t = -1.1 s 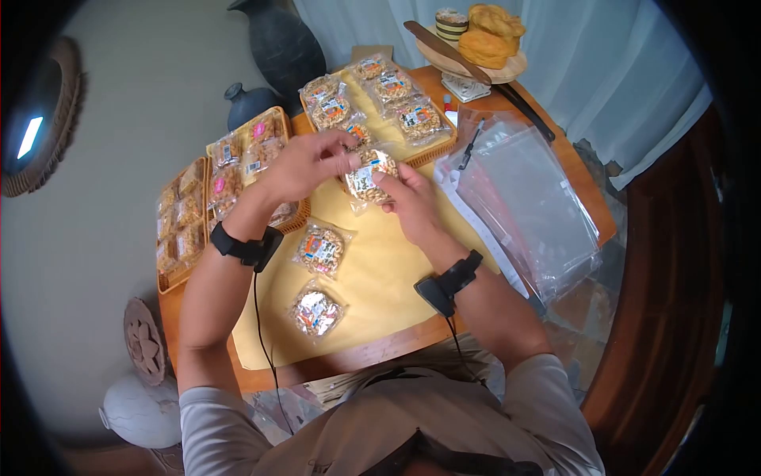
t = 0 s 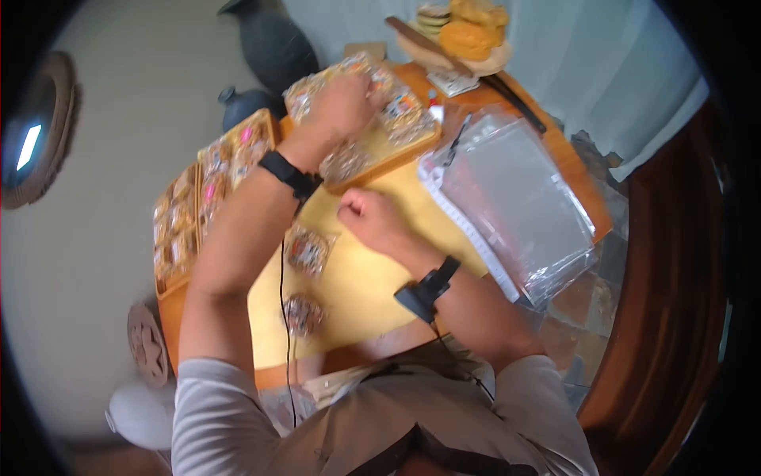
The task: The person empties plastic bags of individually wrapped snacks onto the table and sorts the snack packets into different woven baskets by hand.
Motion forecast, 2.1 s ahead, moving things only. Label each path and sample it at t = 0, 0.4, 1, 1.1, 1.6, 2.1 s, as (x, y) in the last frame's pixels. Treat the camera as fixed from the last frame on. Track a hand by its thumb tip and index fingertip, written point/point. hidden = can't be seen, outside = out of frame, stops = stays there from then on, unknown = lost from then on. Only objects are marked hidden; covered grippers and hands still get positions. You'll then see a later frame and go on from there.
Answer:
clear-wrapped round snack packet: (308, 251) (309, 253) (290, 148) (305, 93) (322, 79) hidden
left hand: (380, 97)/(366, 96) (302, 255)/(275, 242) (283, 148)/(278, 136) (298, 106)/(296, 95) (341, 80)/(334, 75) (337, 112)/(338, 97)
right hand: (339, 209)/(345, 209) (328, 246)/(331, 226) (332, 241)/(334, 229) stops

